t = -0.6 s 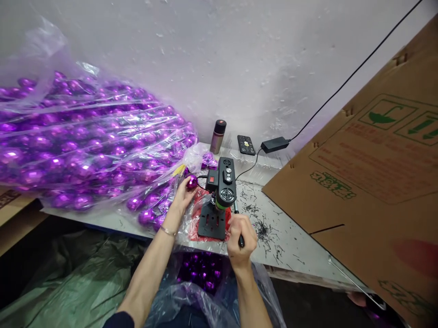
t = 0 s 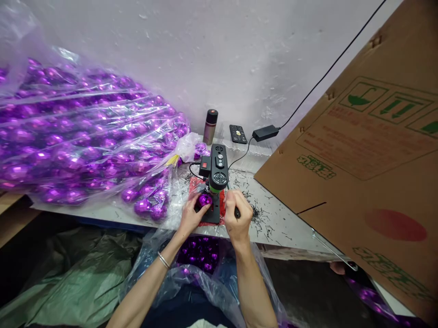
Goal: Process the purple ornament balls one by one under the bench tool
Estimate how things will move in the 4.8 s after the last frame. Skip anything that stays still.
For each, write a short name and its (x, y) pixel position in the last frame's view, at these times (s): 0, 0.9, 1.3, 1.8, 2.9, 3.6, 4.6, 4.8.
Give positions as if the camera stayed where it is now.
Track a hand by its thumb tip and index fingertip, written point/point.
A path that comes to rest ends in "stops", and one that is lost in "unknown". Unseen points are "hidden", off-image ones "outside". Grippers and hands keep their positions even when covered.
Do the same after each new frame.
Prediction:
shiny purple ornament ball: hidden hidden hidden hidden hidden (185, 194) (209, 202) (209, 202)
drill press lever with black grip: (237, 211) (229, 223) (228, 226) (229, 224) (231, 222) (236, 215) stops
right hand: (230, 193)/(226, 209) (226, 210)/(219, 218) (225, 214)/(218, 221) (228, 210)/(220, 219) (227, 207)/(222, 219) (230, 198)/(224, 211) stops

